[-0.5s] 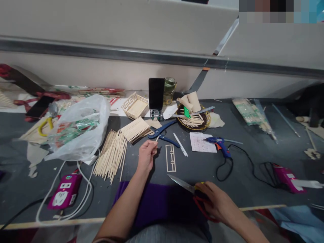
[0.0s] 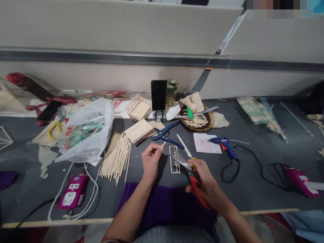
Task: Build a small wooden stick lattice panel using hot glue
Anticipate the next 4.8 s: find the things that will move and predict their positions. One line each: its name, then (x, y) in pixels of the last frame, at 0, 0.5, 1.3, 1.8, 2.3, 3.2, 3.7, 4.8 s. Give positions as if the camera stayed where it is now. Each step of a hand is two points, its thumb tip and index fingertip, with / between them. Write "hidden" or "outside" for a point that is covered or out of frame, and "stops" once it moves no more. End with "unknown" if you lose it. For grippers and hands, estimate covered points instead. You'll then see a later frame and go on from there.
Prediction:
red-handled scissors: (191, 173) (182, 167) (185, 170) (195, 174) (196, 168) (199, 170) stops
short wooden stick: (164, 144) (165, 149) (171, 151) (184, 153) (185, 147) (189, 146) stops
left hand: (162, 146)/(162, 150) (164, 150)/(163, 155) (170, 153)/(169, 159) (181, 155)/(180, 159) (184, 148)/(182, 153) (188, 147)/(186, 154) (187, 149)/(187, 156) (190, 148)/(186, 156)
right hand: (186, 182)/(186, 162) (176, 171)/(180, 158) (180, 172)/(182, 162) (189, 172)/(193, 176) (191, 167)/(195, 170) (193, 169)/(199, 173) stops

